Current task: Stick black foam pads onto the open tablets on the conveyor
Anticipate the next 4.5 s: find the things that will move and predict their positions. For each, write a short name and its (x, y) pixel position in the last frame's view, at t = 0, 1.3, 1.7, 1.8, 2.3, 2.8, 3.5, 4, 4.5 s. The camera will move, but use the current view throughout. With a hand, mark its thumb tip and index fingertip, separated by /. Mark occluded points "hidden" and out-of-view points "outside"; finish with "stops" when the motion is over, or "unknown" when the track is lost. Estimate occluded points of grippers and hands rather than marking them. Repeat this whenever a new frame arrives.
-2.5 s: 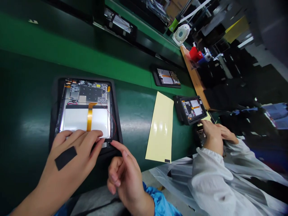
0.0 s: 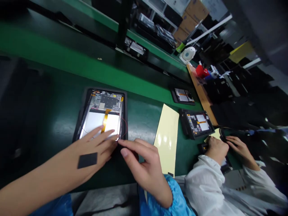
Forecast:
black foam pad: (87, 160) (125, 173) (130, 162) (131, 157) (147, 125) (132, 133) (118, 125) (117, 126) (118, 122)
right hand: (117, 151)/(109, 142) (131, 174)/(133, 176) (130, 164)/(133, 166) (138, 154)/(139, 158) (146, 133)/(147, 124) (132, 137)/(131, 133) (119, 127)/(118, 125) (120, 123)/(118, 127) (119, 120)/(119, 124)

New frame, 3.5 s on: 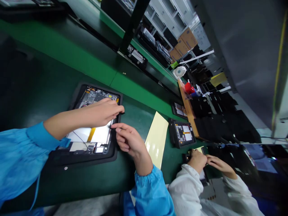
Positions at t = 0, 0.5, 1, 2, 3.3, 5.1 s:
open tablet in black tray: (94, 124) (94, 124) (94, 124) (94, 124) (94, 124) (111, 115)
left hand: (115, 113)/(119, 114) (115, 114)/(120, 114) (109, 118)/(118, 115) (115, 112)/(118, 112) (113, 109)/(123, 105) (98, 99)/(82, 83)
right hand: (113, 129)/(111, 127) (114, 126)/(111, 129) (114, 122)/(112, 126) (116, 128)/(120, 128) (113, 124)/(114, 127) (125, 117)/(128, 112)

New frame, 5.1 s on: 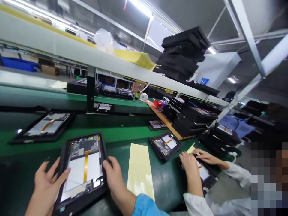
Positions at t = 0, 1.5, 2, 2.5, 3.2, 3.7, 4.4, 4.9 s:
open tablet in black tray: (83, 170) (166, 144) stops
open tablet in black tray: (157, 125) hidden hidden (138, 123) (96, 180) (104, 172) (91, 173) (91, 168)
small wired speaker: hidden hidden hidden hidden hidden (76, 156) (65, 160) (94, 184)
left hand: (70, 163)/(55, 157) (124, 124)/(124, 121) (149, 120)/(147, 119) (127, 126)/(122, 122) (72, 175)/(74, 158) (80, 166)/(76, 157) (68, 176)/(64, 159) (87, 188)/(93, 173)

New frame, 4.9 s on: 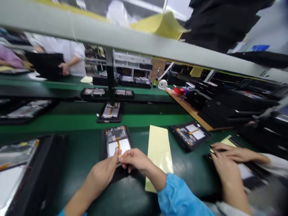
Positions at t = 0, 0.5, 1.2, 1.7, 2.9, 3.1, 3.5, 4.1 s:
small wired speaker: (119, 162) (138, 151) (127, 162) hidden (128, 163) stops
left hand: (114, 164)/(118, 152) (122, 167)/(125, 149) (118, 165)/(126, 153) (119, 166)/(127, 148) (127, 163)/(131, 152) (127, 161)/(132, 147) (121, 160)/(126, 149) (121, 165)/(127, 161)
right hand: (113, 159)/(121, 163) (136, 151)/(139, 152) (130, 165)/(132, 163) (134, 158)/(131, 163) (130, 151)/(131, 152) (134, 148)/(135, 150) (148, 143)/(149, 145) (136, 153)/(131, 157)

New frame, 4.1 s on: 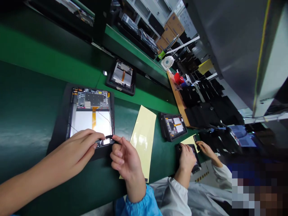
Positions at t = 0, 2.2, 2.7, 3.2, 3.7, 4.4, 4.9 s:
black foam pad: (146, 180) hidden (142, 183) (142, 183) (130, 165) (111, 132) (109, 134)
left hand: (94, 144)/(104, 139) (123, 177)/(128, 170) (129, 175)/(134, 169) (129, 176)/(135, 170) (133, 168)/(139, 163) (109, 114)/(111, 120) (106, 127)/(107, 136)
right hand: (122, 137)/(113, 137) (144, 177)/(141, 176) (143, 182)/(139, 185) (141, 181)/(139, 184) (178, 186)/(176, 185) (113, 139)/(111, 131) (116, 151)/(108, 155)

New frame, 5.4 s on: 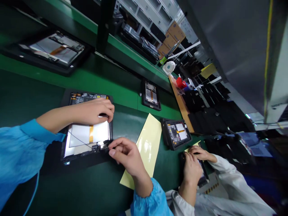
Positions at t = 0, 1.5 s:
right hand: (105, 152)/(108, 149) (105, 121)/(112, 118)

